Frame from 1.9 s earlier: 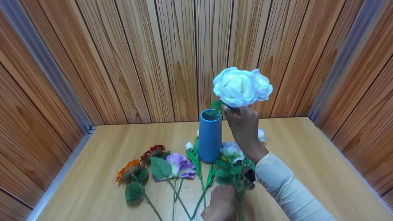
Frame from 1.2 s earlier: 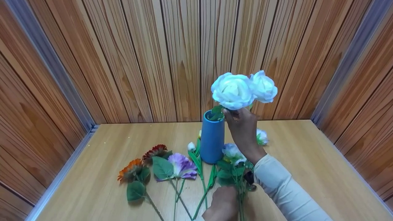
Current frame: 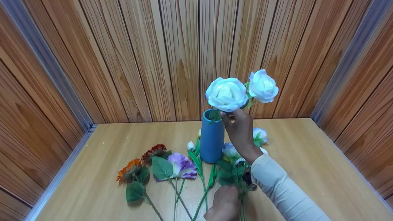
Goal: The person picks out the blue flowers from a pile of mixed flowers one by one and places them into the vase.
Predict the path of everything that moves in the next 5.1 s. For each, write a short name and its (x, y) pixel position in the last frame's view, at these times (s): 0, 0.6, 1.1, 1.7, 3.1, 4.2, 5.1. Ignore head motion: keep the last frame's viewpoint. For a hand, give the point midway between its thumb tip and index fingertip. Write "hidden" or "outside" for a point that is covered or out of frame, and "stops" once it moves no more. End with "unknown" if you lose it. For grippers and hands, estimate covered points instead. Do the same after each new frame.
pale blue rose with round open bloom: (227, 95) (225, 96) (224, 98) (218, 102) (216, 107) stops
pale blue rose with cupped bloom: (260, 137) (260, 137) (260, 137) (260, 137) (260, 137) (260, 137) (263, 123)
left hand: (238, 203) (238, 204) (238, 206) (237, 206) (238, 204) (239, 201) (241, 193)
right hand: (224, 111) (224, 112) (223, 114) (224, 114) (237, 123) (243, 129) (250, 132)

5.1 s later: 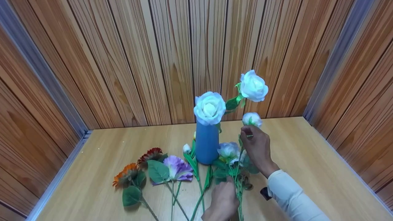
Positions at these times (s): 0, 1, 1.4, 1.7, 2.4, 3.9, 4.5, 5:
pale blue rose with cupped bloom: (252, 121) (249, 111) (251, 109) (252, 109) (250, 107) (276, 89) (295, 74) (310, 53)
right hand: (244, 132) (252, 128) (252, 126) (251, 126) (250, 128) (270, 115) (285, 103) (296, 89)

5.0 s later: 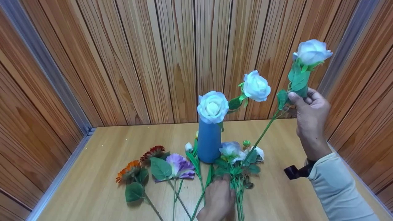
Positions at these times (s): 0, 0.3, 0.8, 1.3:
pale blue rose with cupped bloom: (312, 54) (321, 43) (329, 14) (314, 3)
right hand: (298, 90) (304, 83) (307, 64) (299, 48)

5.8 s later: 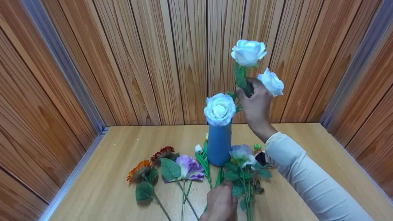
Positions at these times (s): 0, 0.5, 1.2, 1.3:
pale blue rose with cupped bloom: (249, 53) (244, 64) (243, 70) (243, 70)
right hand: (242, 85) (239, 91) (237, 96) (237, 96)

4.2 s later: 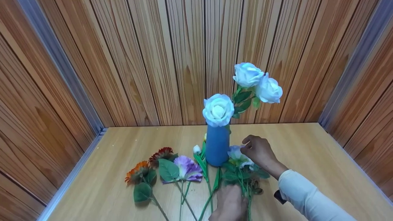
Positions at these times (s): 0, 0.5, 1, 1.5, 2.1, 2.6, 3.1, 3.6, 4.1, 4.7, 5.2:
blue-lavender rose with wide bloom: (236, 154) (236, 154) (236, 154) (237, 153) (238, 152) (238, 150) (240, 147) (243, 140) (243, 138) (243, 137) (246, 136)
left hand: (245, 202) (246, 201) (247, 196) (247, 198) (244, 194) (244, 194) (248, 191) (250, 190) (250, 186) (252, 186) (252, 183)
right hand: (245, 146) (247, 155) (246, 158) (246, 158) (247, 158) (246, 159) (246, 159) (246, 157) (246, 153) stops

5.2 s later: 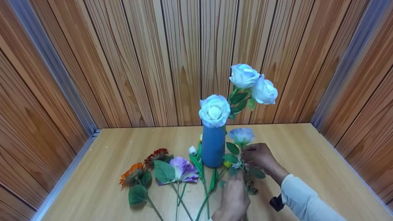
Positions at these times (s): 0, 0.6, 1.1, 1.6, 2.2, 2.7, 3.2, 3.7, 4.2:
blue-lavender rose with wide bloom: (241, 136) (245, 131) (252, 123) (263, 116) (283, 104) (301, 88) (343, 60) (360, 27) (358, 4)
right hand: (244, 153) (247, 148) (252, 140) (260, 133) (274, 122) (290, 109) (322, 86) (330, 61) (326, 32)

